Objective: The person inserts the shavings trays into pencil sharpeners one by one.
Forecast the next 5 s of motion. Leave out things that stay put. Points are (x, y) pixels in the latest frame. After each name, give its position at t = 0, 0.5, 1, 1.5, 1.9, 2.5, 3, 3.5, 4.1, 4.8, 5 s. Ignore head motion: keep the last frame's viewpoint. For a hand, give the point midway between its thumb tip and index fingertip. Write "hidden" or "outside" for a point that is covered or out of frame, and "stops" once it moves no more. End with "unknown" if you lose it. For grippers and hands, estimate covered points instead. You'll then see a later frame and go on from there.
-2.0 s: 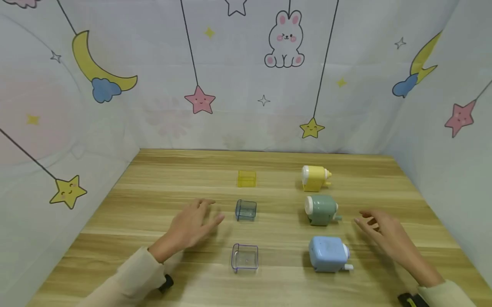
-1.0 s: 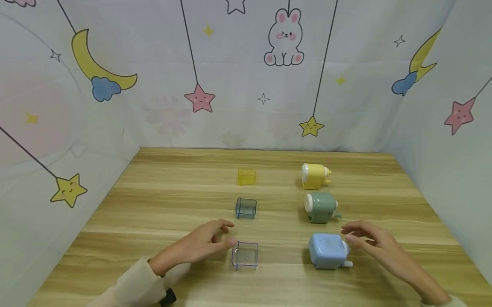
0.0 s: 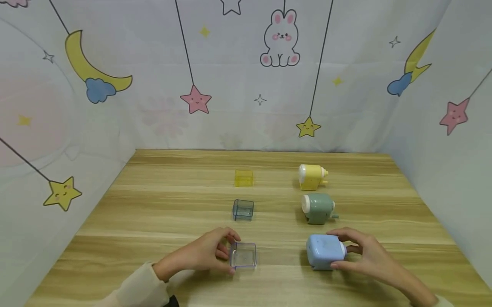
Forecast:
clear shavings tray: (243, 256) (249, 252) (265, 250) (275, 249) (282, 248) (290, 248) (293, 249) (297, 252) (300, 254) stops
left hand: (233, 253) (239, 250) (255, 248) (264, 247) (271, 247) (279, 246) (282, 247) (287, 249) (292, 252) (295, 252) (296, 253)

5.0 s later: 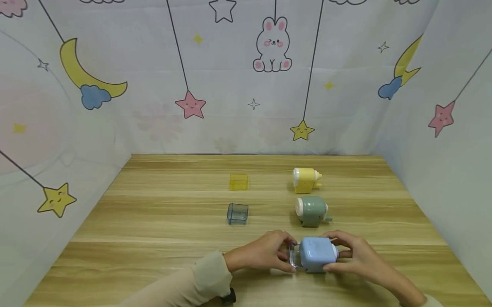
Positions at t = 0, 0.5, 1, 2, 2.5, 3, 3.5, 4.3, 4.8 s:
left hand: (290, 255) (291, 256) (294, 257) (298, 257) (301, 257) (302, 257) (302, 258) (270, 253) (254, 246)
right hand: (317, 250) (316, 250) (316, 250) (316, 250) (316, 250) (316, 249) (316, 249) (328, 225) (326, 223)

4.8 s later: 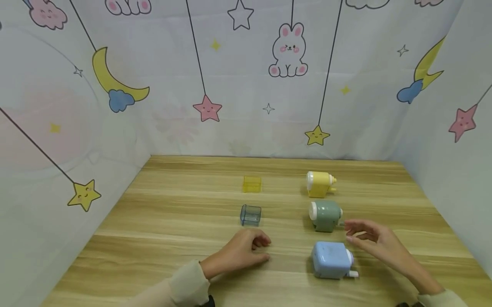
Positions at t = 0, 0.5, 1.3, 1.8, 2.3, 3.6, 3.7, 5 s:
translucent grey-green shavings tray: (251, 215) (251, 215) (251, 215) (251, 215) (252, 215) (261, 216) (263, 216) (283, 220)
left hand: (266, 248) (249, 236) (240, 213) (243, 212) (244, 213) (254, 215) (256, 215) (275, 218)
right hand: (340, 228) (337, 223) (333, 216) (326, 209) stops

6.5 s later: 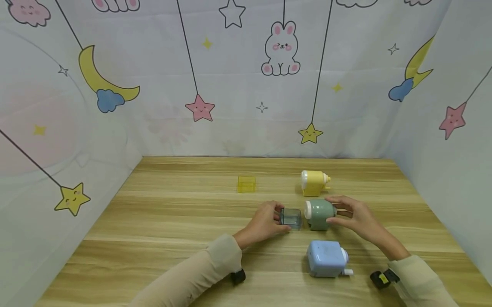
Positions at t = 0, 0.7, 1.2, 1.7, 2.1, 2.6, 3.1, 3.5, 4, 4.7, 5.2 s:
translucent grey-green shavings tray: (291, 218) (294, 218) (297, 220) (299, 220) stops
left hand: (283, 217) (287, 217) (290, 217) (292, 218) (292, 218) (292, 217) (293, 216) (292, 216) (295, 217) (298, 218) (301, 220)

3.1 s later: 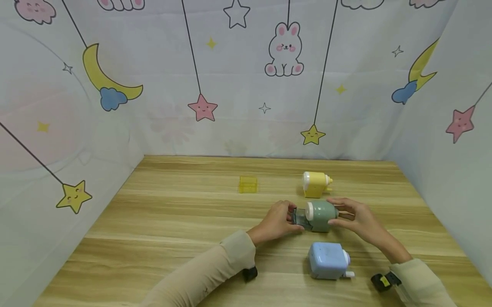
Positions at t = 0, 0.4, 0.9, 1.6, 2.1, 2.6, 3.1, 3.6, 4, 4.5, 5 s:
left hand: (295, 217) (294, 218) (297, 218) (300, 219) (302, 221) (306, 221) (307, 221) (308, 222) (308, 221) (307, 219) (301, 217)

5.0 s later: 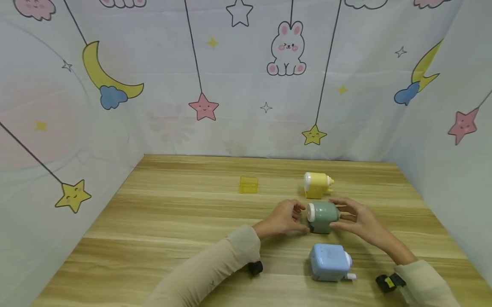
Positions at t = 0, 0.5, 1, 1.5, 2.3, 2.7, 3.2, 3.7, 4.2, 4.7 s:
left hand: (302, 218) (281, 211) (258, 205) (241, 195) (234, 183) (235, 183) (239, 183) stops
right hand: (324, 210) (333, 212) (338, 207) (338, 201) (325, 185) (321, 181) stops

